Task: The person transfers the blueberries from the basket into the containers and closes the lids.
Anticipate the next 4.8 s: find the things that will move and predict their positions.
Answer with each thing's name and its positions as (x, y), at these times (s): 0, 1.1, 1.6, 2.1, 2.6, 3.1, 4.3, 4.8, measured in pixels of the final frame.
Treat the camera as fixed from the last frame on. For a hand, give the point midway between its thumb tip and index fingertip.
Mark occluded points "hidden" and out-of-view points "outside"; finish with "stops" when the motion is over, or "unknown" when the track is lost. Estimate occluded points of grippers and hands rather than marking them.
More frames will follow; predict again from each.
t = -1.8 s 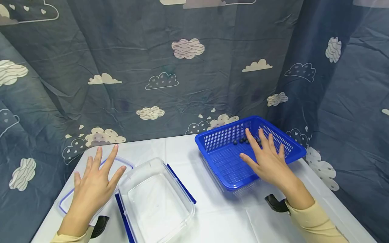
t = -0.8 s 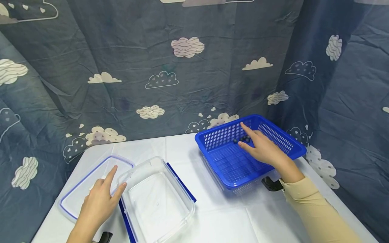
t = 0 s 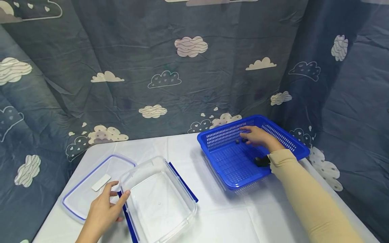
blueberry: (238, 142) hidden hidden hidden hidden hidden (212, 128) (177, 140)
left hand: (131, 185) (133, 186) (133, 185) (133, 184) (133, 183) (133, 183) (139, 179) (138, 180)
right hand: (246, 132) (243, 140) (241, 142) (242, 141) (242, 140) (241, 136) (217, 128) (183, 139)

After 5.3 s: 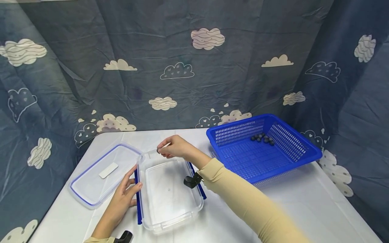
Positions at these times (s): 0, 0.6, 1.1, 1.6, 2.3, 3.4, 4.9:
blueberry: (159, 151) (150, 167) (150, 171) stops
right hand: (164, 151) (156, 166) (156, 168) (161, 158) (184, 138) (233, 121) (258, 137)

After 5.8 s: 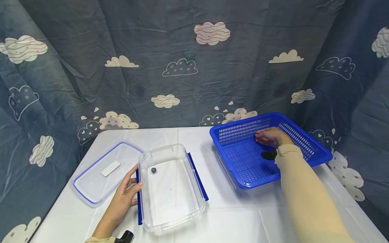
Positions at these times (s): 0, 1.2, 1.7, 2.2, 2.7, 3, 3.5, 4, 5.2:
blueberry: (257, 136) (240, 128) (228, 128) (208, 132) (192, 138) (185, 143) (170, 153) (162, 165) (164, 182)
right hand: (261, 135) (245, 128) (233, 127) (214, 131) (199, 138) (192, 143) (176, 153) (169, 165) (183, 142)

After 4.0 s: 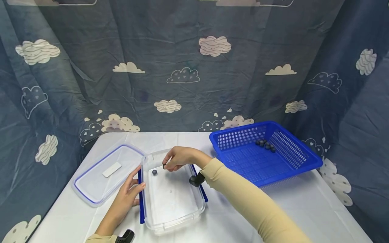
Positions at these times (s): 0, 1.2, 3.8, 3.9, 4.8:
blueberry: (164, 167) (165, 183) stops
right hand: (170, 167) (185, 144) unknown

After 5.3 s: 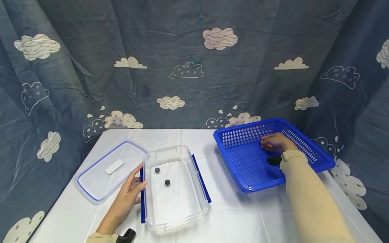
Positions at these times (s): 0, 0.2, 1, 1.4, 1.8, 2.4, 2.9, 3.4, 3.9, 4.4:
blueberry: hidden hidden (253, 132) (247, 129) (237, 132) (220, 136) (203, 143) (189, 149) (178, 156) (169, 159)
right hand: (267, 141) (265, 140) (258, 132) (252, 130) (243, 132) (225, 137) (210, 143) (196, 150) (184, 155) (175, 157)

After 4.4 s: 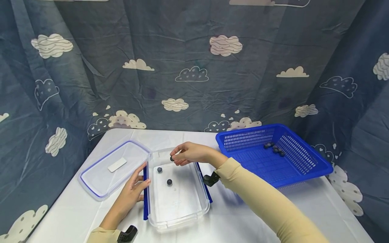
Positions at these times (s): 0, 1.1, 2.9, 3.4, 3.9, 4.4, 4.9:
right hand: (178, 157) (190, 146) (271, 137) unknown

